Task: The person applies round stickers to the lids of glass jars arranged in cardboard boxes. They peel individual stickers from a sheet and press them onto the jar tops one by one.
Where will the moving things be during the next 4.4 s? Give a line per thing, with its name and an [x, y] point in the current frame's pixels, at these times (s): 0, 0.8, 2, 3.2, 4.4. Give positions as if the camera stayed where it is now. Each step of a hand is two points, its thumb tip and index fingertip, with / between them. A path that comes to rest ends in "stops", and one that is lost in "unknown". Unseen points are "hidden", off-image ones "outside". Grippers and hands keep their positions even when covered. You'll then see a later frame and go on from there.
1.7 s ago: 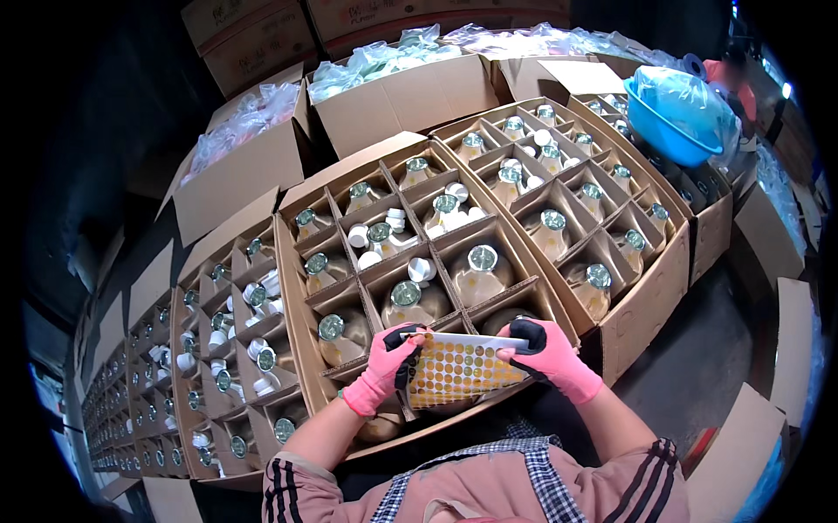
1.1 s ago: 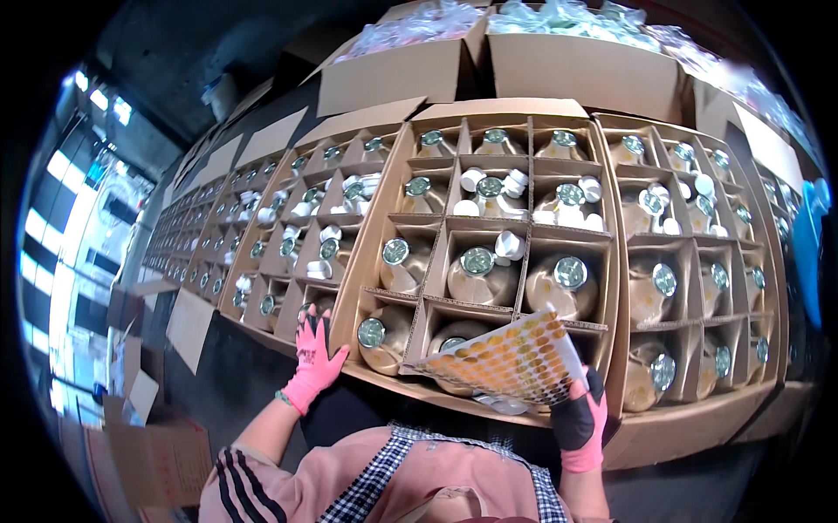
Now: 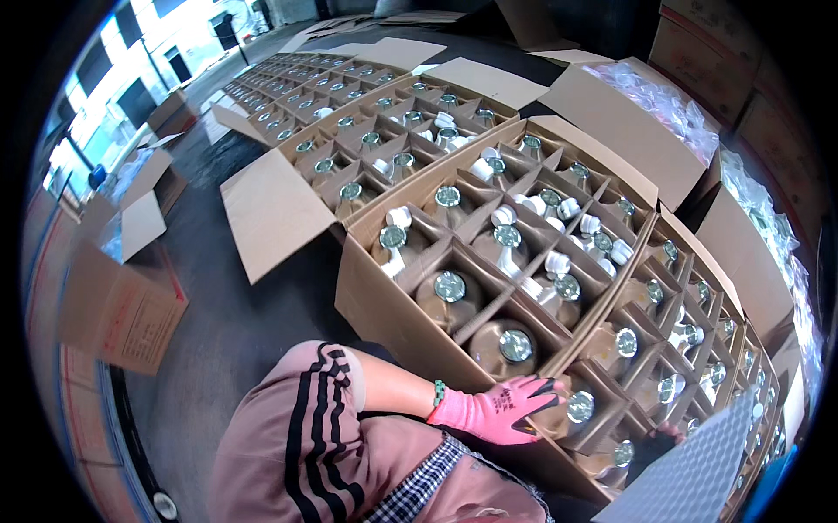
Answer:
sheet of round gold stickers: [694, 471] [508, 360] [475, 345] [442, 287] [421, 332]
left hand: [534, 434]/[559, 397] [345, 235]/[341, 222] [334, 198]/[336, 212] [386, 248]/[441, 223] [397, 322]/[405, 324]
right hand: [682, 446]/[677, 442] [551, 378]/[551, 375] [497, 364]/[502, 352] [463, 320]/[472, 330] [402, 348]/[422, 343]

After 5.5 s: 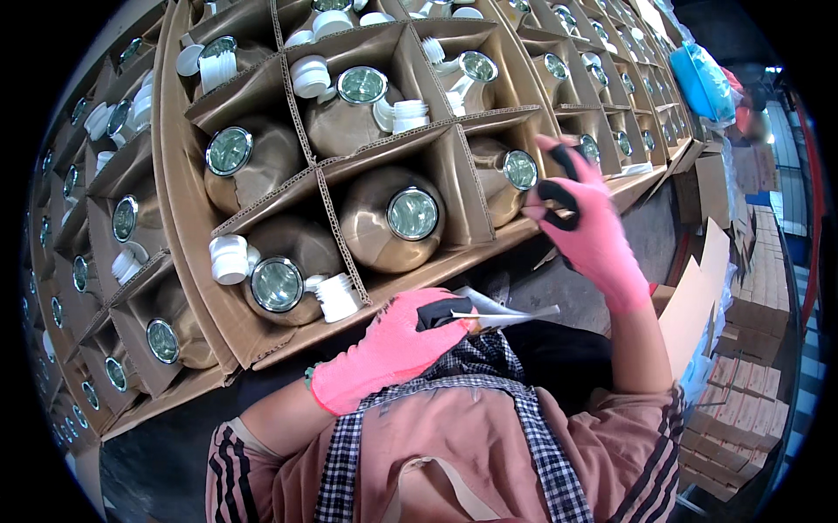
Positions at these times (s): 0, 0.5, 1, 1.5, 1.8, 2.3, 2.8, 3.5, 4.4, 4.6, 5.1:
sheet of round gold stickers: [500, 314] [503, 324] [462, 314] [451, 307] [448, 306] [476, 306] [510, 344] [471, 296] [473, 307] [473, 305] [472, 300]
round gold sticker: [529, 209] [512, 202] [499, 197] stops
left hand: [470, 325]/[470, 320] [469, 333]/[474, 323] [458, 321]/[466, 308] [438, 301]/[449, 302] [435, 292]/[450, 297] [471, 323]/[475, 309] [492, 344]/[495, 333] [450, 314]/[457, 304] [456, 305]/[467, 287] [470, 312]/[483, 289] [491, 311]/[503, 281]
right hand: [540, 211]/[541, 201] [507, 197]/[509, 187] [487, 330]/[494, 300] [486, 305]/[481, 292] [494, 314]/[483, 292] [486, 279]/[496, 268] [402, 245]/[395, 234] [497, 309]/[492, 276] [482, 313]/[485, 307] [376, 330]/[374, 315] [291, 314]/[284, 301]

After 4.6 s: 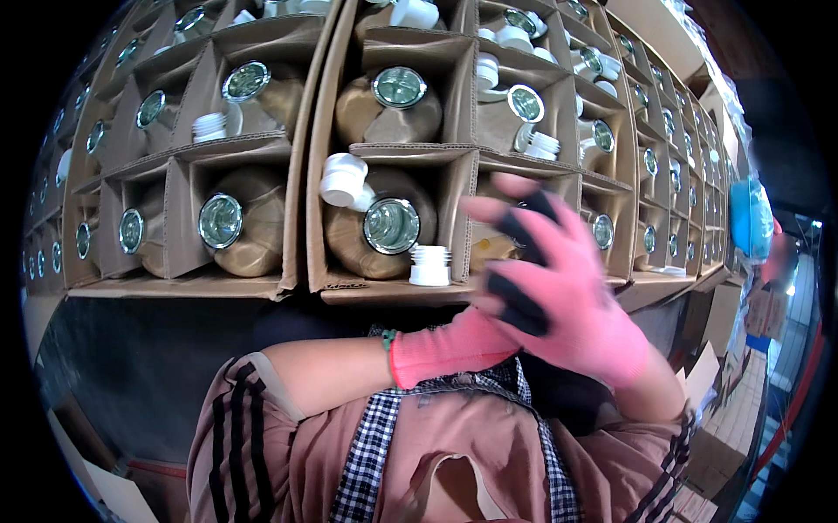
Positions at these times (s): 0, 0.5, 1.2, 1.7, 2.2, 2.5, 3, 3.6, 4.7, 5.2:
sheet of round gold stickers: [555, 317] [553, 313] [551, 308] [561, 286] [570, 294] [573, 300] [570, 308] [576, 318] [562, 320] [555, 321]
left hand: [538, 326]/[551, 311] [538, 336]/[554, 315] [523, 304]/[528, 283] [480, 251]/[485, 241] [492, 264]/[495, 222] [504, 295]/[508, 247] [496, 292]/[508, 261] [512, 314]/[516, 294] [515, 324]/[523, 248] [526, 310]/[534, 286]
right hand: [494, 303]/[505, 288] [369, 262]/[366, 247] [585, 303]/[619, 220] [622, 310]/[656, 260] [620, 329]/[637, 308] [609, 345]/[637, 313] [606, 345]/[627, 319] [617, 348]/[633, 331] [618, 308]/[619, 293] [579, 304]/[579, 285]

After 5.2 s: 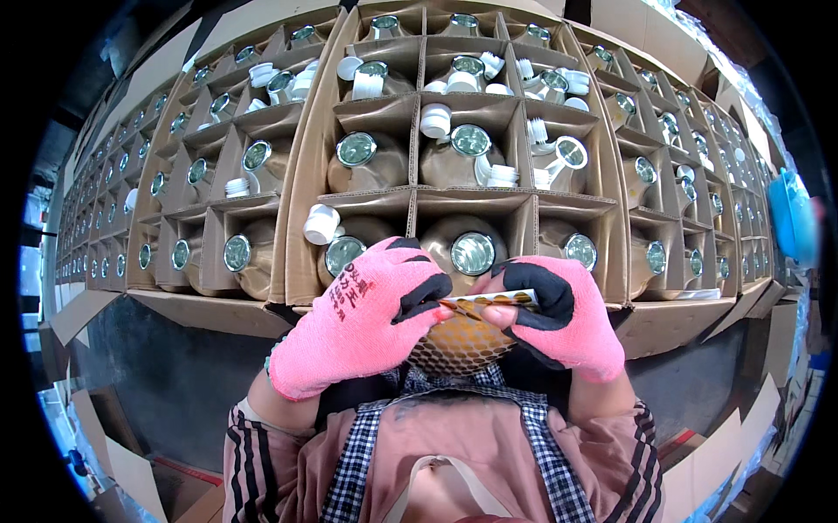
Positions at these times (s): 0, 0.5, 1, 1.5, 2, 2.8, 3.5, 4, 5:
sheet of round gold stickers: [463, 332] [482, 300] [477, 296] [470, 301] [463, 301] [472, 308] [460, 307] [437, 316] [433, 301]
left hand: [433, 320]/[437, 296] [467, 295]/[462, 278] [463, 296]/[459, 283] [464, 308]/[460, 251] [390, 300]/[378, 267] [407, 316]/[404, 290] [377, 336]/[374, 266] [346, 286]/[356, 273] [350, 302]/[354, 288]
right hand: [487, 314]/[494, 296] [497, 293]/[505, 271] [496, 299]/[495, 282] [506, 294]/[507, 280] [551, 257]/[553, 245] [540, 291]/[544, 282] [545, 267]/[549, 257] [528, 274]/[530, 260] [526, 280]/[528, 259]

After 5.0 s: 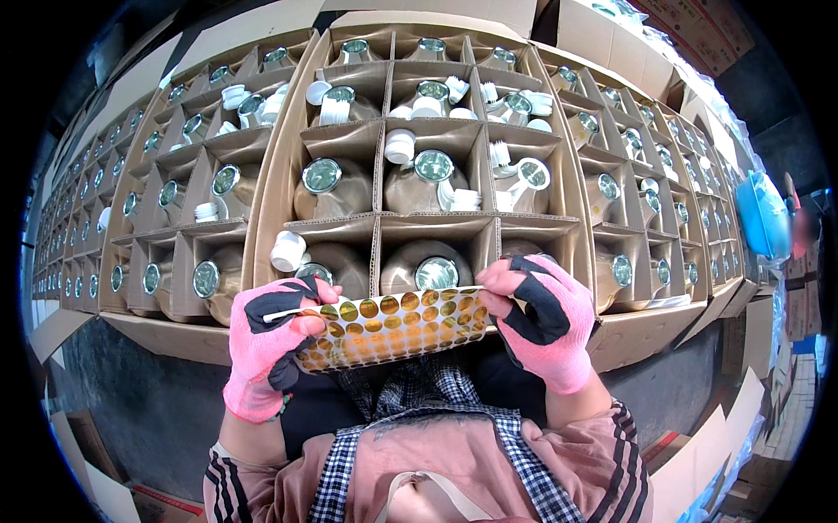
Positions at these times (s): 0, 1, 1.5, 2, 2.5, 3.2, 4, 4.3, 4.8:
sheet of round gold stickers: [395, 327] [423, 375] [421, 373] [418, 343] [427, 333] [417, 322] [430, 381] [430, 363] [405, 318]
left hand: [314, 329]/[319, 315] [387, 355]/[391, 340] [385, 355]/[389, 341] [381, 335]/[384, 320] [369, 333]/[369, 319] [364, 316]/[370, 308] [407, 364]/[405, 349] [399, 350]/[401, 338] [362, 312]/[367, 302]
right hand: [488, 303]/[488, 283] [532, 201]/[534, 194] [532, 195]/[527, 188] [526, 283]/[530, 242] [515, 334]/[517, 312] [522, 314]/[514, 306] [432, 193]/[425, 176] [431, 186]/[422, 167] [486, 319]/[487, 276]

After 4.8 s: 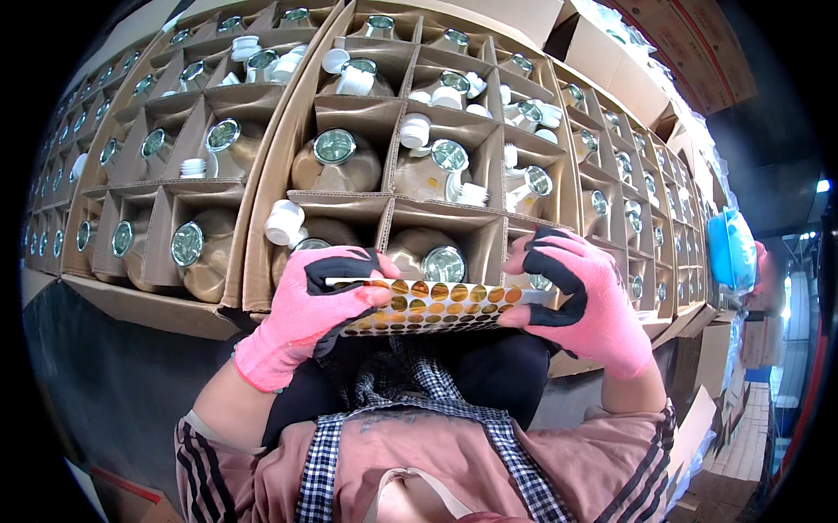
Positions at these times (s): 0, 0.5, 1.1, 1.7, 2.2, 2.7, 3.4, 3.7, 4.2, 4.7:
sheet of round gold stickers: [432, 306] [428, 305] [447, 323] [450, 384] [449, 361] [427, 299] [426, 301] [439, 298] [450, 300] [450, 299]
left hand: [385, 296]/[388, 286] [378, 293]/[381, 290] [405, 306]/[402, 295] [431, 368]/[423, 349] [420, 342]/[419, 322] [381, 292]/[386, 272] [380, 288]/[387, 275] [384, 283]/[388, 274] [406, 285]/[408, 273] [405, 290]/[409, 277]
right hand: [511, 313]/[518, 272] [524, 296]/[524, 287] [529, 237]/[533, 229] [338, 179]/[334, 165] [354, 136]/[353, 102] [509, 291]/[516, 262] [507, 293]/[509, 281] [550, 207]/[551, 189] [513, 128]/[518, 115] [525, 128]/[514, 113]

